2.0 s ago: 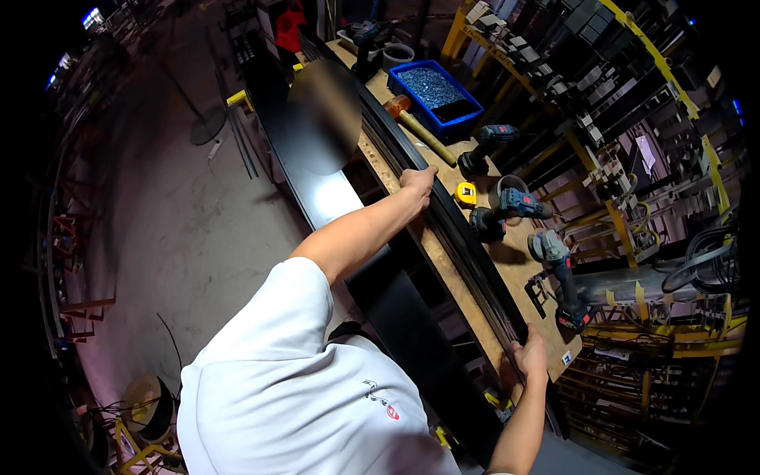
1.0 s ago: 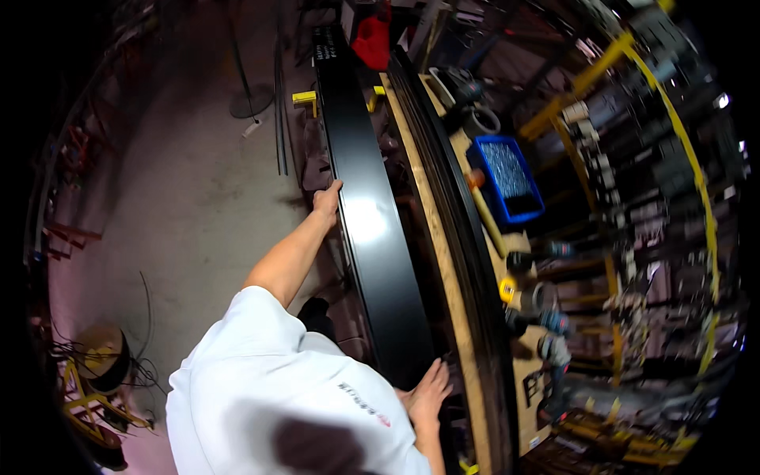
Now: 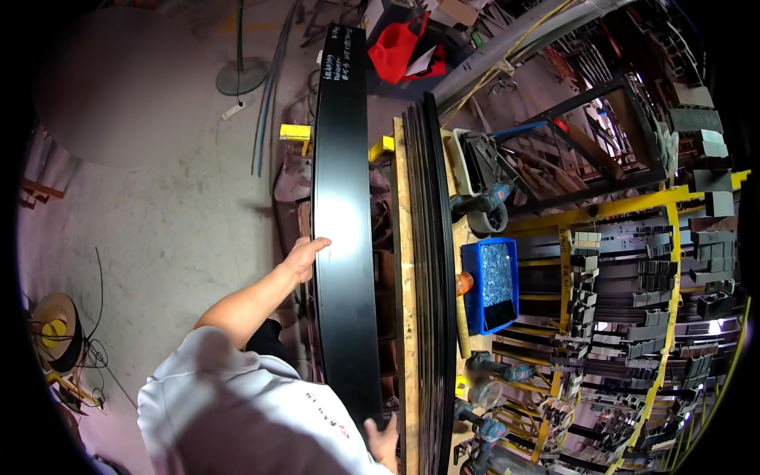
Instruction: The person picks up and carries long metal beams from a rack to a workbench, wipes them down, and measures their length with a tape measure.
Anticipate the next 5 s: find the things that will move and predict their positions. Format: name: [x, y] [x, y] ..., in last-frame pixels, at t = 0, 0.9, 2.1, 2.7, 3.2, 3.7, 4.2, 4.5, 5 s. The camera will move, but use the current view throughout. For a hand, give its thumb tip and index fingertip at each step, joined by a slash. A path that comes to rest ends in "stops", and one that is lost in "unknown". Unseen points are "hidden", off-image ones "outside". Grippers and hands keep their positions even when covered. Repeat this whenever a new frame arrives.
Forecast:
wide flat black beam with white writing: [344, 240] [318, 355] outside outside [343, 431] [338, 395] [339, 394] [353, 437] [357, 450]
left hand: [330, 242]/[335, 243] [298, 260]/[314, 263] outside outside [337, 390]/[352, 369] [352, 337]/[352, 335] [356, 315]/[358, 311] [372, 393]/[374, 386] [396, 451]/[393, 441]
right hand: [364, 422]/[395, 413] [340, 443]/[354, 447] outside outside outside [347, 457]/[341, 442] [342, 452]/[327, 433] outside outside/[368, 474]

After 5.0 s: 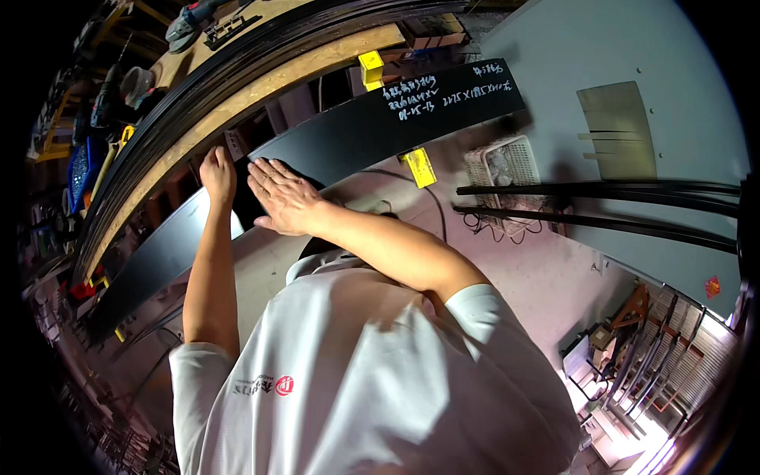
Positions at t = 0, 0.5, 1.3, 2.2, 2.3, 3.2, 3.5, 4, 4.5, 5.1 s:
wide flat black beam with white writing: [232, 199] [262, 179] [321, 139] [336, 129] [336, 127] [246, 184] [196, 220] [239, 217] [491, 388] [580, 463]
left hand: [219, 145]/[220, 147] [232, 155]/[227, 168] [221, 160]/[217, 170] [217, 161]/[214, 174] [218, 161]/[215, 174] [236, 166]/[235, 166] [165, 247]/[167, 229] [181, 230]/[181, 212] [253, 359]/[250, 311] [473, 463]/[503, 436]
right hand: [259, 222]/[253, 176] [368, 150]/[374, 96] [512, 79]/[504, 101] [488, 81]/[495, 82] [499, 77]/[497, 84] [381, 188]/[376, 198] [281, 197]/[283, 209] [282, 190]/[283, 186] [610, 271]/[591, 225] [550, 451]/[557, 415]

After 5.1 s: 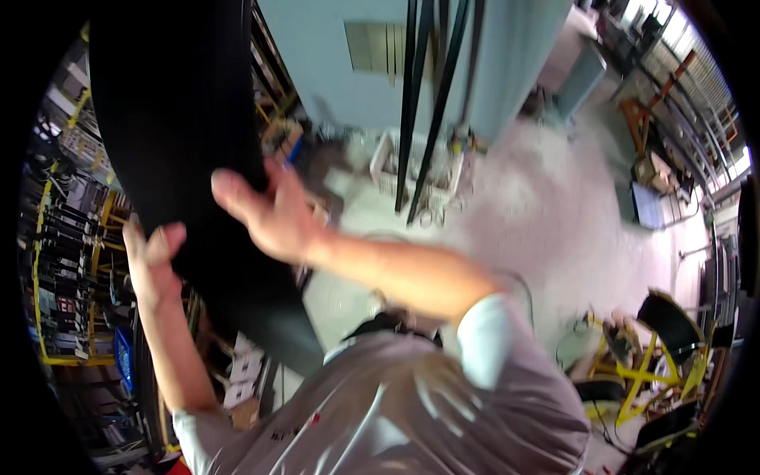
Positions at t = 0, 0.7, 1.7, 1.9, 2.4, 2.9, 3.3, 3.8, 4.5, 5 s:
wide flat black beam with white writing: [190, 148] [500, 113] [524, 21] outside [506, 2] [511, 2] [512, 20] [497, 82] stops
ribbed black metal beam: [145, 380] [145, 380] [145, 380] [145, 380] [145, 380] [145, 380] [145, 380] [145, 380] [84, 339] [112, 392]
left hand: [172, 231]/[157, 196] [472, 58]/[480, 54] [482, 89]/[472, 80] [494, 73]/[481, 70] [486, 65]/[473, 61] [486, 65]/[471, 63] [459, 132]/[452, 127] [294, 346]/[297, 352] [246, 356]/[249, 351] [168, 385]/[159, 369]
right hand: [220, 182]/[223, 170] [548, 62]/[548, 56] [513, 80]/[515, 75] [511, 73]/[514, 72] [500, 60]/[501, 61] [500, 61]/[504, 62] [496, 84]/[505, 89] [427, 230]/[428, 249] [179, 216]/[167, 198] [157, 231]/[152, 212]

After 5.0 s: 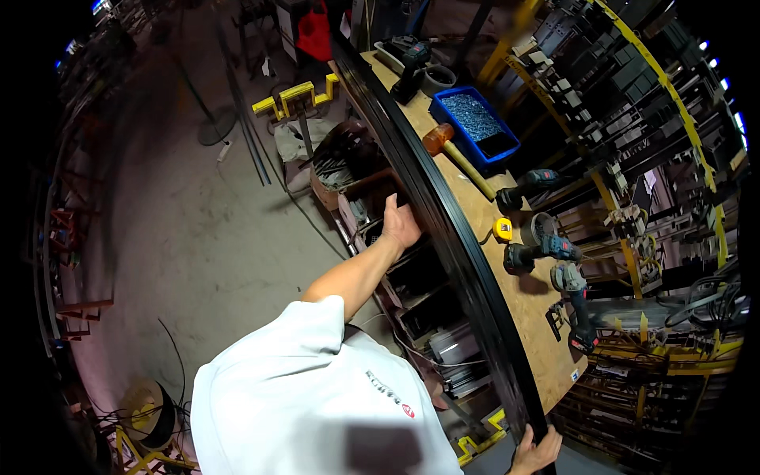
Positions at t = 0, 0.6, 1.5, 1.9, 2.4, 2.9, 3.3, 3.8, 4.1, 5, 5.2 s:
ribbed black metal beam: [445, 226] [372, 221] [471, 345] [460, 348] [532, 447] [532, 454] [533, 453] [541, 463] [525, 455] [522, 446] [526, 448]
clear plastic protective film: hidden hidden hidden hidden [459, 375] [471, 413] [477, 413] [414, 343] [450, 331] [512, 418] [530, 369]
left hand: [398, 192]/[425, 195] [362, 217]/[375, 219] [344, 199]/[354, 202] [339, 198]/[346, 198] [418, 336]/[418, 335] [478, 405]/[494, 399] [476, 406]/[492, 399] [478, 404]/[498, 392] [517, 370]/[515, 363] [454, 404]/[477, 393] [479, 391]/[470, 388]
right hand: [531, 419]/[550, 421] [488, 391]/[493, 395] [475, 369]/[480, 379] [471, 366]/[477, 375] [511, 454]/[511, 459] [511, 449]/[511, 448] [500, 459]/[502, 458] [489, 461]/[505, 453] [507, 462]/[509, 462] outside [573, 463]/[574, 454]

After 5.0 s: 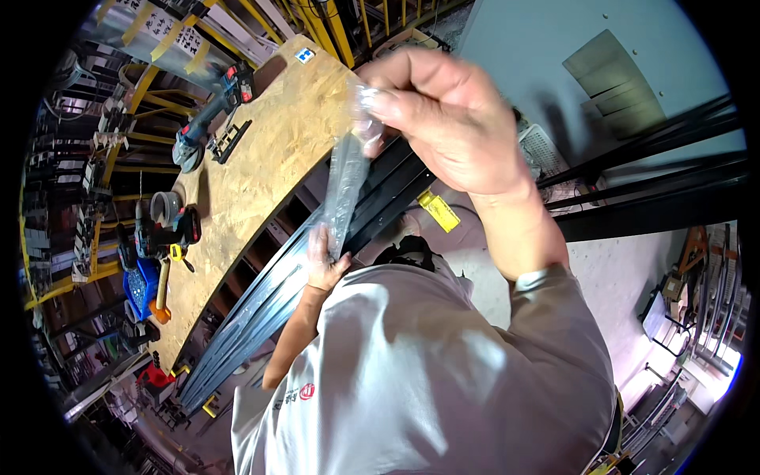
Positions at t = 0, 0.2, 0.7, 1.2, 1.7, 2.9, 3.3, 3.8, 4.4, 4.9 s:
ribbed black metal beam: [279, 283] [277, 293] [294, 290] [273, 279] [262, 272] [293, 274] [281, 265] [284, 275] [276, 286] [257, 263]
clear plastic protective film: [346, 172] [267, 181] [224, 456] [313, 358] [270, 350] [237, 382] [213, 384] [221, 382] [182, 431] [255, 395]
left hand: [346, 252]/[328, 224] [309, 241]/[320, 239] outside [334, 427]/[335, 425] [267, 402]/[280, 401] [205, 408]/[215, 405] [213, 403]/[217, 399] [204, 408]/[206, 409] [169, 441]/[174, 440] [242, 444]/[244, 442]
right hand: [374, 96]/[379, 119] [287, 141]/[279, 135] [338, 281]/[309, 243] [349, 258]/[311, 228] [322, 293]/[288, 244] [242, 352]/[218, 331] [222, 372]/[205, 355] [221, 375]/[204, 360] [218, 378]/[203, 361] [226, 452]/[215, 429]

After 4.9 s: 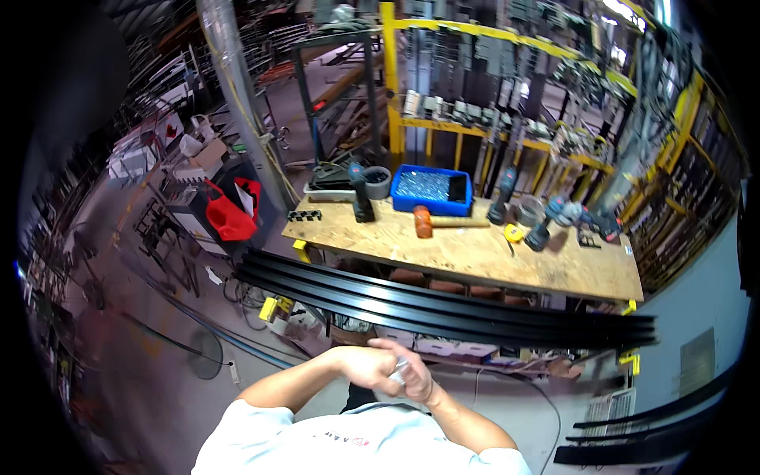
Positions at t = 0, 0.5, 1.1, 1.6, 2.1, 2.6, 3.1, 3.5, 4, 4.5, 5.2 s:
ribbed black metal beam: [416, 309] [416, 309] [416, 309] [416, 309] [570, 330] [569, 332] [557, 331] [568, 323] [612, 316] stops
clear plastic protective film: [400, 373] [518, 382] [593, 401] [608, 363] [665, 365] hidden hidden hidden hidden hidden hidden
coiled black hose with nozzle: hidden hidden hidden hidden hidden hidden hidden hidden [617, 466] [601, 467] outside
left hand: [398, 393]/[382, 394] [528, 394]/[533, 384] [585, 410]/[579, 391] [617, 363]/[616, 357] [582, 317]/[580, 316] [575, 326]/[575, 319] [570, 320]/[565, 311] [588, 315]/[582, 311] [605, 389]/[598, 386] [593, 439]/[588, 438] [587, 447]/[586, 446]
right hand: [405, 376]/[376, 340] [520, 402]/[509, 384] [604, 379]/[592, 371] [616, 354]/[609, 346] [672, 365]/[677, 357] [660, 350]/[661, 351] [630, 384]/[630, 390] outside outside [604, 446]/[602, 447] outside

